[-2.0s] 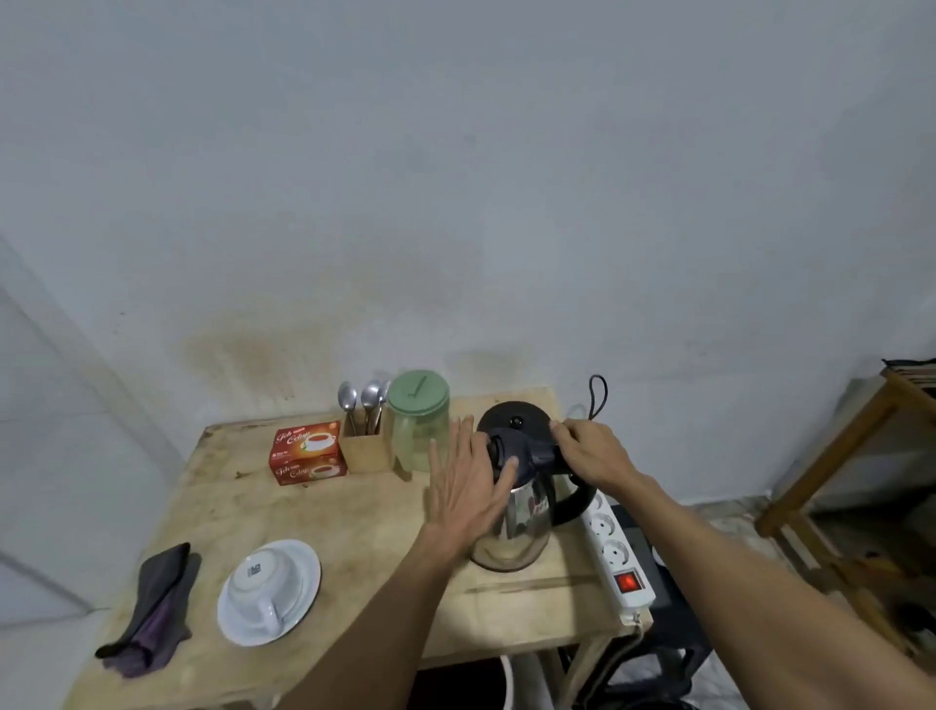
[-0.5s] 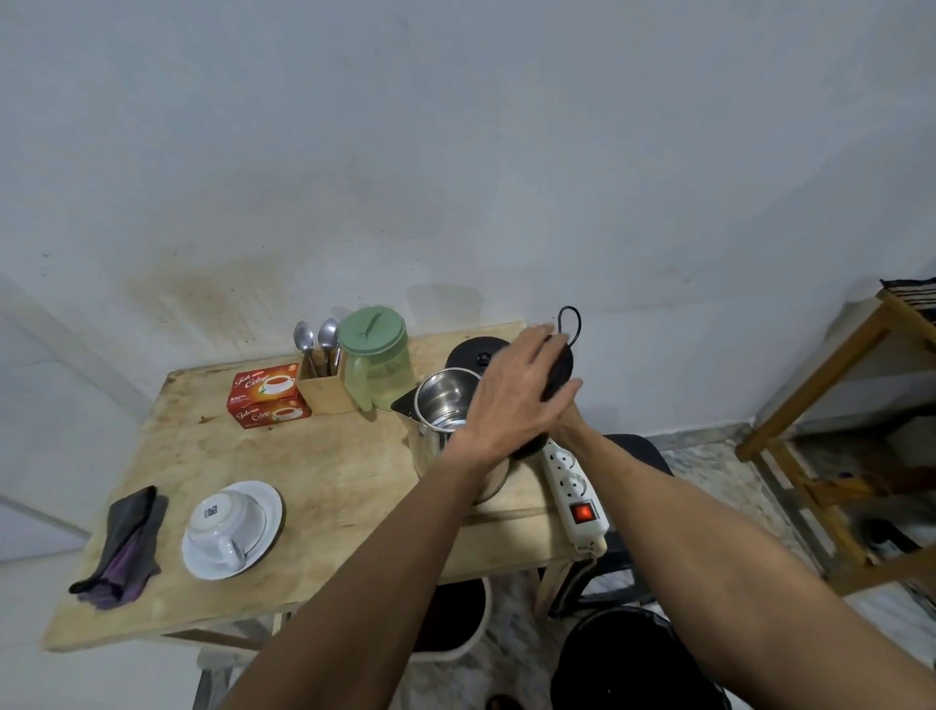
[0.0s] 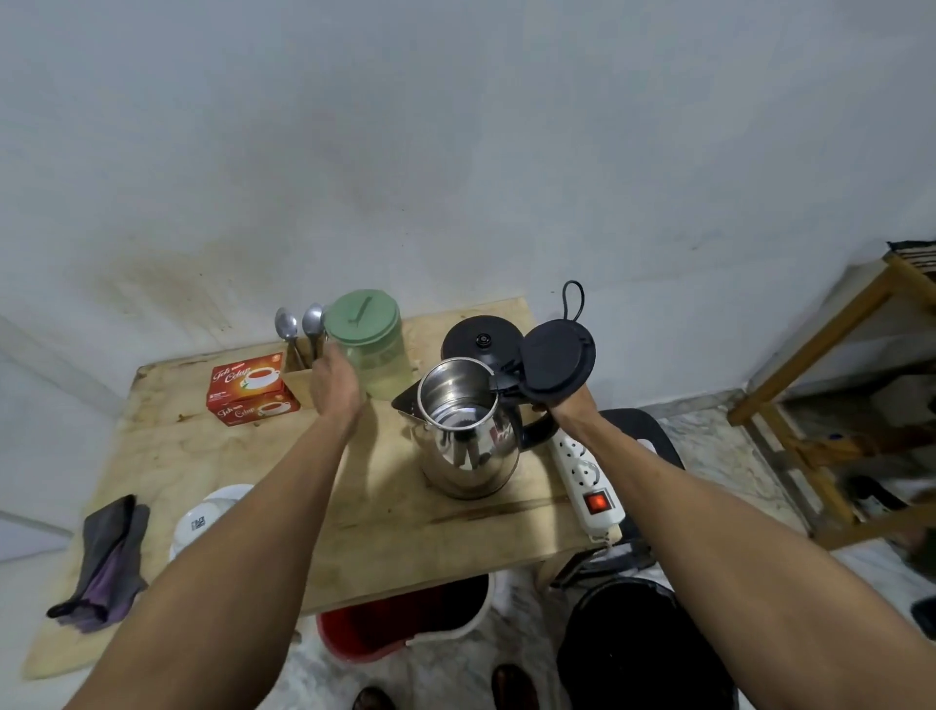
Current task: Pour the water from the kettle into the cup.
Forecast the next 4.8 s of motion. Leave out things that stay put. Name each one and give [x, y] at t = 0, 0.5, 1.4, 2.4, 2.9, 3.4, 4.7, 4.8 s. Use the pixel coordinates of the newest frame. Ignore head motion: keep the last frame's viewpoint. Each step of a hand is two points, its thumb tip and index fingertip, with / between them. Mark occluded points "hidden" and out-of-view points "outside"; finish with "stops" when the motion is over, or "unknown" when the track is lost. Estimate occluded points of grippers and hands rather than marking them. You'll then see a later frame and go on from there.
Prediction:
green plastic pitcher with lid: [370, 344] [365, 354] [311, 387] [348, 393] [344, 394] [339, 396] stops
left hand: [325, 337]/[339, 354] [323, 351]/[354, 362] [233, 330]/[237, 378] [327, 305]/[305, 355] [326, 308]/[300, 353] stops

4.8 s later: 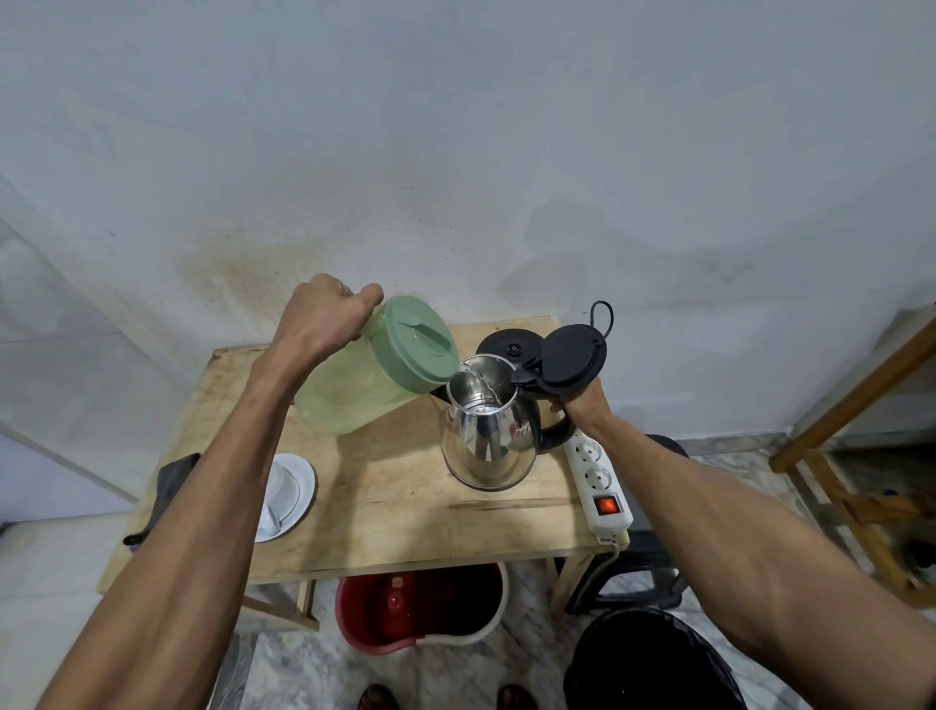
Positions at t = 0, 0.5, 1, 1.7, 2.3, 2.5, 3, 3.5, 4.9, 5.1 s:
green plastic pitcher with lid: [376, 366] [376, 367] [377, 370] [377, 370] [384, 400] [376, 405] [387, 374] [400, 345] stops
left hand: [374, 291]/[350, 326] [374, 293]/[347, 325] [373, 294]/[346, 326] [373, 295]/[347, 330] [353, 319]/[337, 364] [330, 345]/[331, 371] [338, 361]/[358, 370] [369, 348]/[380, 352] [531, 351]/[514, 314] [480, 370]/[456, 345]
right hand: [546, 383]/[544, 383] [546, 384]/[545, 382] [543, 382]/[543, 381] [543, 382]/[543, 382] [544, 382]/[545, 385] [543, 384]/[545, 384] [547, 387]/[550, 379] [551, 390]/[552, 376] [560, 366]/[547, 383] [561, 367]/[550, 386]

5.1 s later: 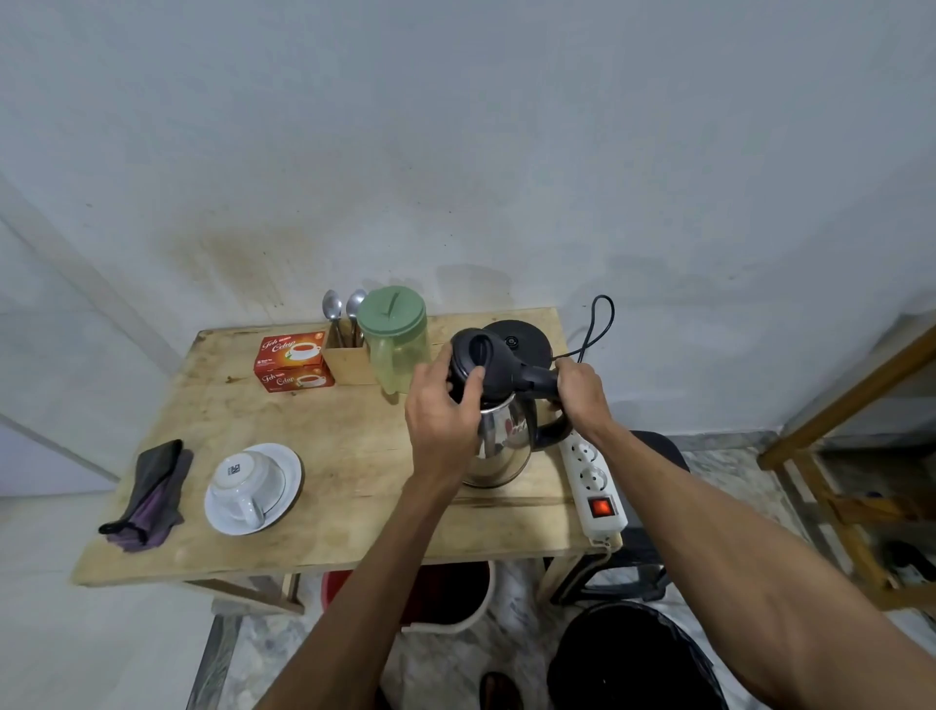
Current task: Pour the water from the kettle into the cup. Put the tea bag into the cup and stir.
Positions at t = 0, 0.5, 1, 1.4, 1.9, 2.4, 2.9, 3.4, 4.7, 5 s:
steel electric kettle with black lid and handle: [494, 410] [491, 418] [485, 388] [499, 329] [513, 315] stops
left hand: [478, 368]/[454, 340] [479, 394]/[450, 375] [398, 413]/[395, 416] [443, 448]/[424, 435] [445, 449]/[424, 430] [445, 447]/[424, 427] [445, 448]/[424, 429] [445, 449]/[424, 429] [209, 516]/[210, 516] [219, 520]/[223, 519]
right hand: [562, 365]/[549, 384] [556, 363]/[545, 383] [553, 326]/[544, 343] [561, 269]/[551, 281] [575, 266]/[566, 274] [575, 263]/[567, 280] [577, 259]/[571, 280] [573, 257]/[569, 282] [251, 521]/[230, 505] [246, 522]/[259, 514]

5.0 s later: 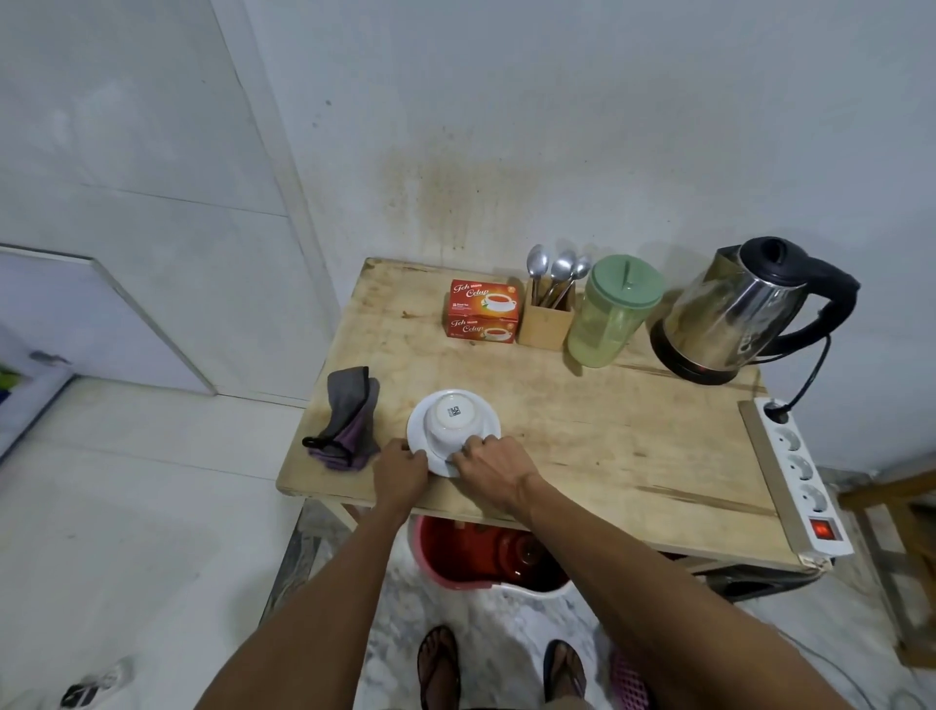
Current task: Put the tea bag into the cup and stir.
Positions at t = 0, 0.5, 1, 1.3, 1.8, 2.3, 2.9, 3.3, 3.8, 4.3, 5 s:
white ceramic teacup: [455, 422] [451, 406] [442, 416] [448, 417] [455, 422] [569, 421] [610, 433] stops
white ceramic saucer: [453, 433] [448, 438] [449, 438] [451, 436] [456, 433] [565, 431] [604, 443] stops
left hand: [419, 457]/[418, 456] [422, 454]/[421, 461] [419, 451]/[417, 451] [420, 450]/[419, 448] [435, 453]/[428, 437] [535, 451]/[539, 435] [573, 460]/[581, 449] [532, 429]/[521, 422] [537, 440]/[521, 411] stops
right hand: [461, 467]/[464, 461] [478, 448]/[460, 425] [479, 426]/[468, 442] [485, 438]/[472, 448] [494, 442]/[487, 448] [604, 449]/[600, 456] [643, 462]/[641, 468] [680, 456]/[672, 461] [657, 455]/[669, 432] stops

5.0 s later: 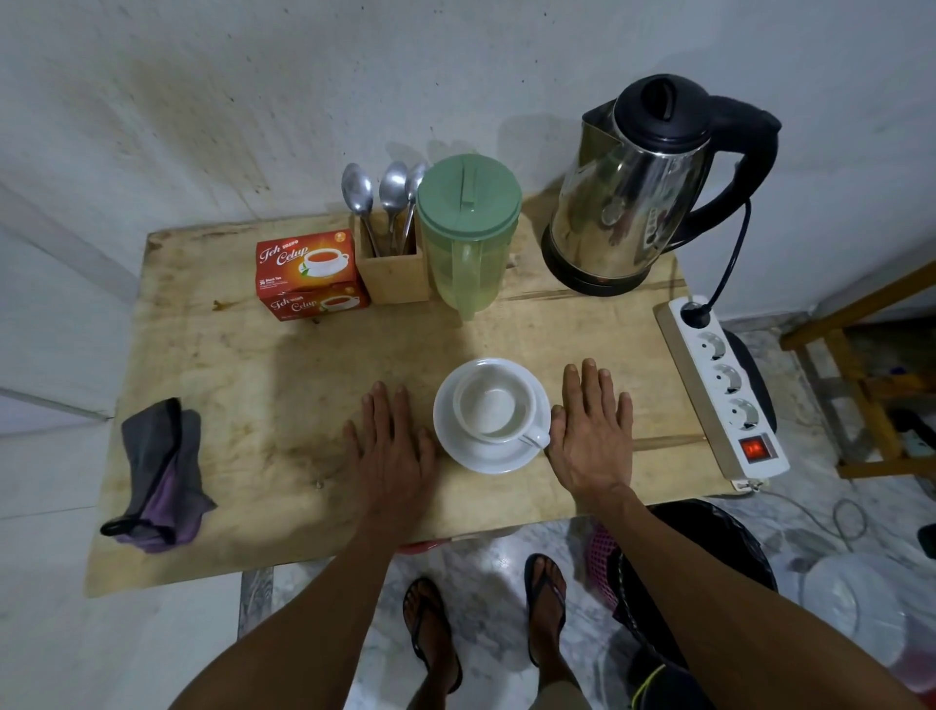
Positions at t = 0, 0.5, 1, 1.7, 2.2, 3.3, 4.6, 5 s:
steel electric kettle with black lid and handle: [633, 187] [633, 187] [633, 187] [633, 187] [634, 197] [656, 193] [619, 338] [614, 331]
left hand: [419, 429]/[394, 391] [419, 430]/[393, 391] [412, 422]/[396, 393] [458, 436]/[451, 429] [453, 436]/[449, 427] [469, 448]/[462, 428] [465, 466]/[478, 460] [459, 465]/[469, 454]
right hand: [562, 409]/[576, 370] [562, 408]/[575, 369] [571, 408]/[579, 388] [753, 156]/[736, 152] [784, 121]/[746, 138] [810, 52]/[764, 129] [526, 298]/[610, 268] [509, 323]/[600, 276]

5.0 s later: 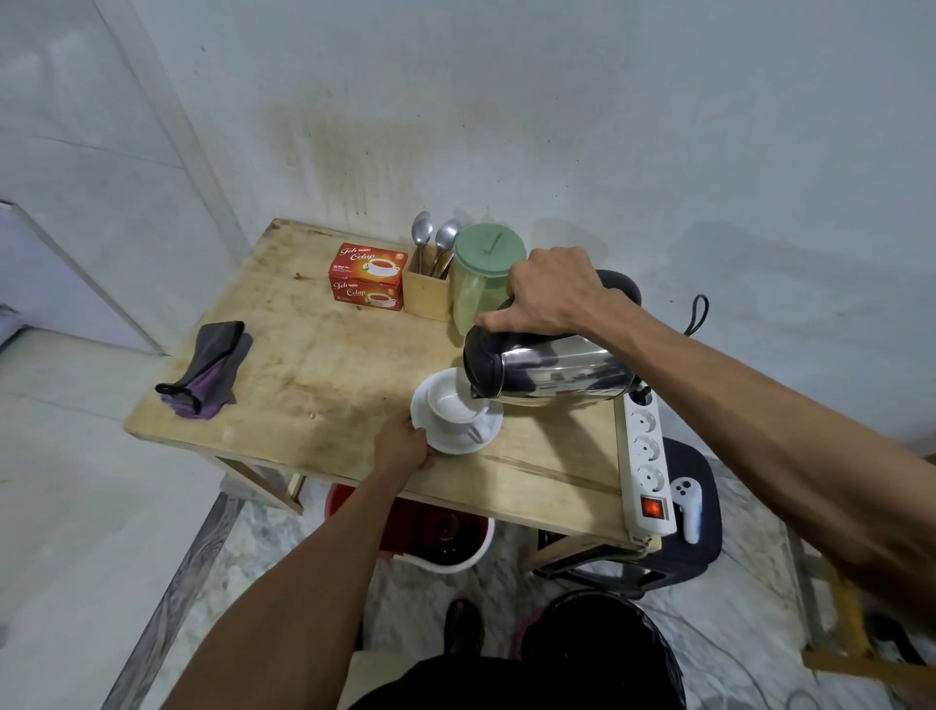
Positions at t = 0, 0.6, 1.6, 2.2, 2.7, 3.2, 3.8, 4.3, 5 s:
steel electric kettle with black lid and handle: [551, 357] [554, 358] [556, 358] [556, 351] [556, 352] [556, 350] [557, 352] [556, 356] [577, 329]
right hand: [474, 314]/[539, 303] [475, 315]/[536, 302] [475, 315]/[534, 300] [470, 309]/[530, 293] [470, 309]/[528, 292] [471, 306]/[529, 291] [472, 306]/[530, 291] [488, 293]/[554, 289] [637, 234]/[643, 281]

